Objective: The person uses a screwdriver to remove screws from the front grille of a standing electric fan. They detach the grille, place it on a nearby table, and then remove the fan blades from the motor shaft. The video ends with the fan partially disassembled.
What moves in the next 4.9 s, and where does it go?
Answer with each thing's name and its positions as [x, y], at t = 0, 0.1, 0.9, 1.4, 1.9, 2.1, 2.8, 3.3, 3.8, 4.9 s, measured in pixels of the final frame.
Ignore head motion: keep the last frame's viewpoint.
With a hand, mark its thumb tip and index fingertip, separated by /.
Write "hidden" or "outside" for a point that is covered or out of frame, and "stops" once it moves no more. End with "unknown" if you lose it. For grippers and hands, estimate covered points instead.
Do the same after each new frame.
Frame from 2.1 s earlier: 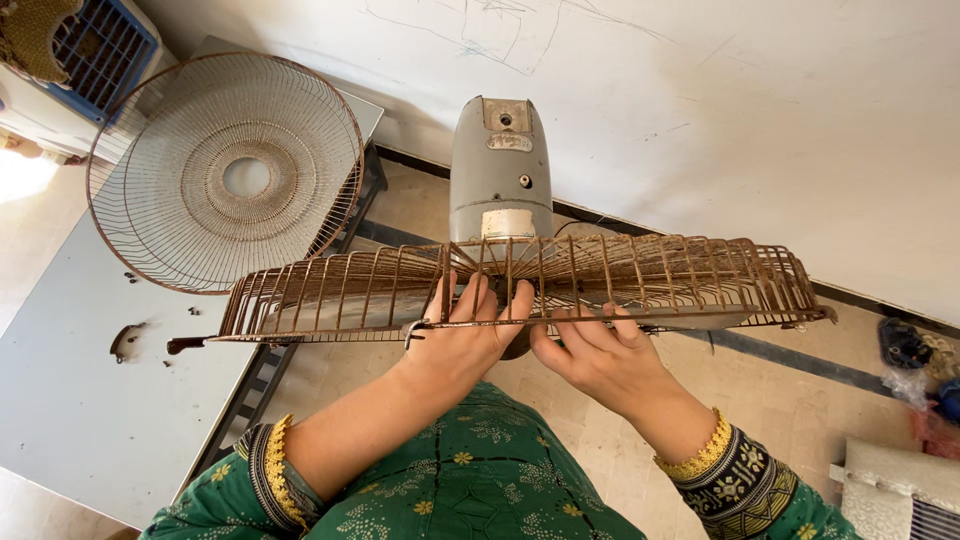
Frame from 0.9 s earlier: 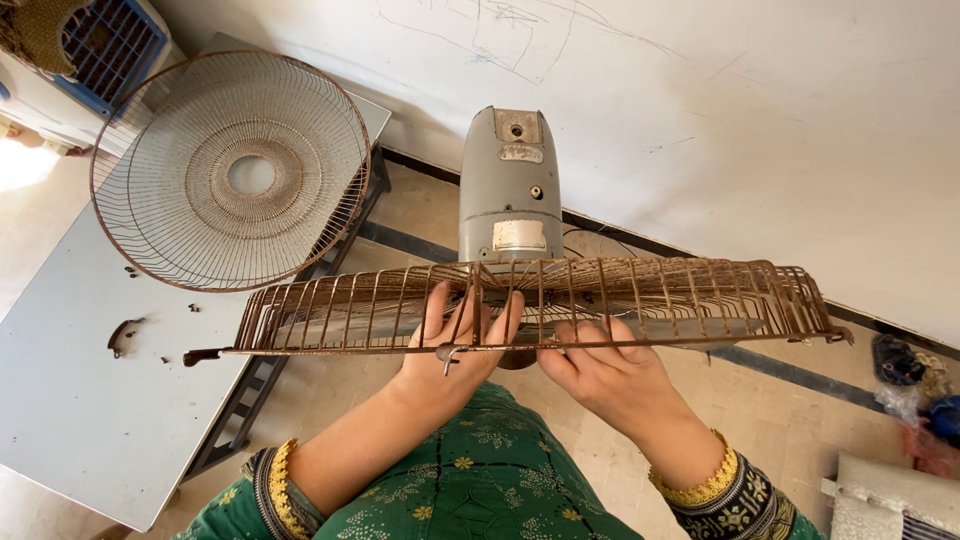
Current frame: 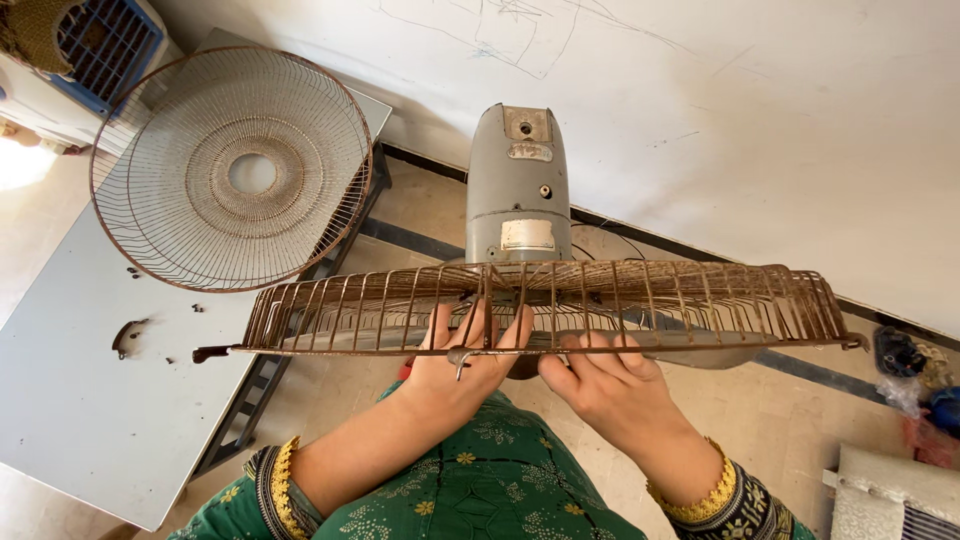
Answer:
green-handled screwdriver: hidden hidden hidden hidden [561, 419] [595, 480] outside outside outside [95, 376]
gray metal fan blade assembly: [522, 351] [523, 353] [518, 352] [519, 352] [522, 350] [530, 348] [640, 268] stops
standing fan with rusty rear grille: [522, 300] [521, 295] [518, 293] [523, 293] [526, 289] [527, 289] [438, 244] stops
left hand: [491, 351]/[520, 307] [492, 351]/[520, 307] [491, 341]/[514, 303] [482, 340]/[505, 309] [487, 335]/[521, 294] [487, 348]/[528, 311] [233, 505]/[203, 497] [127, 464]/[102, 405] [86, 409]/[35, 382] [151, 390]/[114, 380]
right hand: [571, 361]/[558, 358] [568, 364]/[561, 361] [569, 359]/[557, 361] [566, 360]/[558, 368] [564, 381]/[551, 360] [575, 409]/[585, 395] outside/[291, 528] [141, 527]/outside [99, 484]/[35, 460] [131, 400]/[139, 348]

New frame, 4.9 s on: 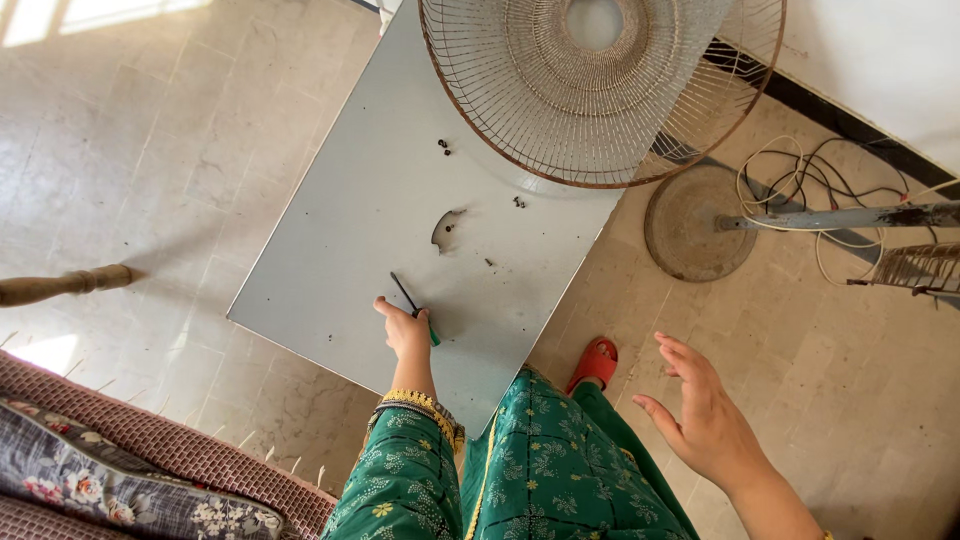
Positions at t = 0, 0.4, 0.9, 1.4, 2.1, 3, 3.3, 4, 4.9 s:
green-handled screwdriver: [418, 314] [313, 315] stops
gray metal fan blade assembly: [900, 218] [900, 218] [900, 218] [900, 218] outside outside outside outside outside
left hand: [424, 315]/[380, 300] [429, 313]/[377, 299] [602, 355]/[569, 320] outside outside outside outside outside outside
right hand: [638, 403]/[663, 348] [661, 402]/[689, 351] [907, 528]/outside outside outside outside outside outside outside

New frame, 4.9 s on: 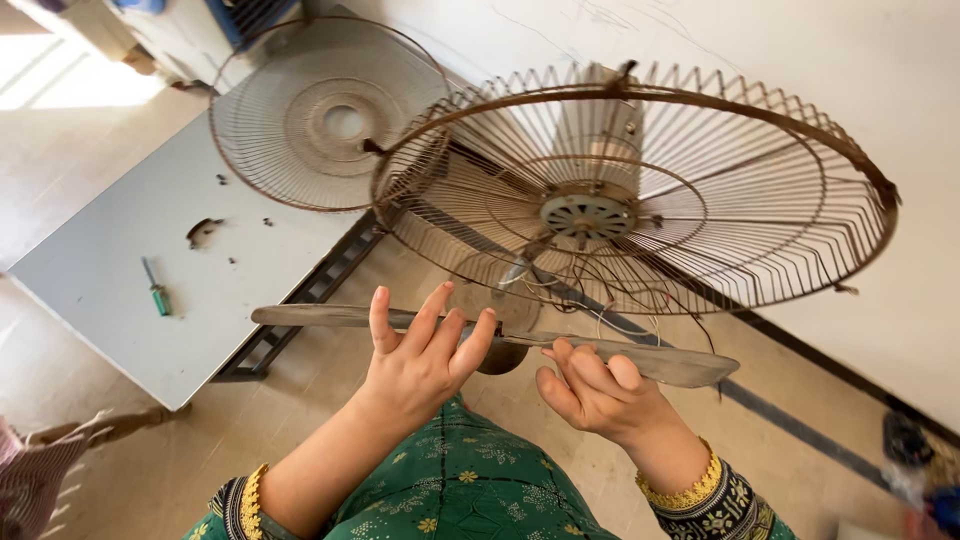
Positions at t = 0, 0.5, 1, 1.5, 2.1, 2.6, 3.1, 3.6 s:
gray metal fan blade assembly: [501, 345] [320, 332] [102, 165] [164, 64] [267, 78] [311, 114] [312, 124] [318, 125]
left hand: [465, 335]/[485, 311] [308, 288]/[319, 256] [158, 129]/[168, 87] [107, 87]/[137, 31] [168, 72]/[196, 21] [206, 81]/[226, 39] [221, 81]/[237, 41] [230, 95]/[234, 44]
right hand: [553, 348]/[554, 369] [411, 305]/[397, 316] [234, 160]/[200, 136] [260, 63]/[245, 29] [340, 82]/[352, 55] [374, 124]/[392, 104] [370, 140]/[389, 121] [375, 140]/[395, 124]

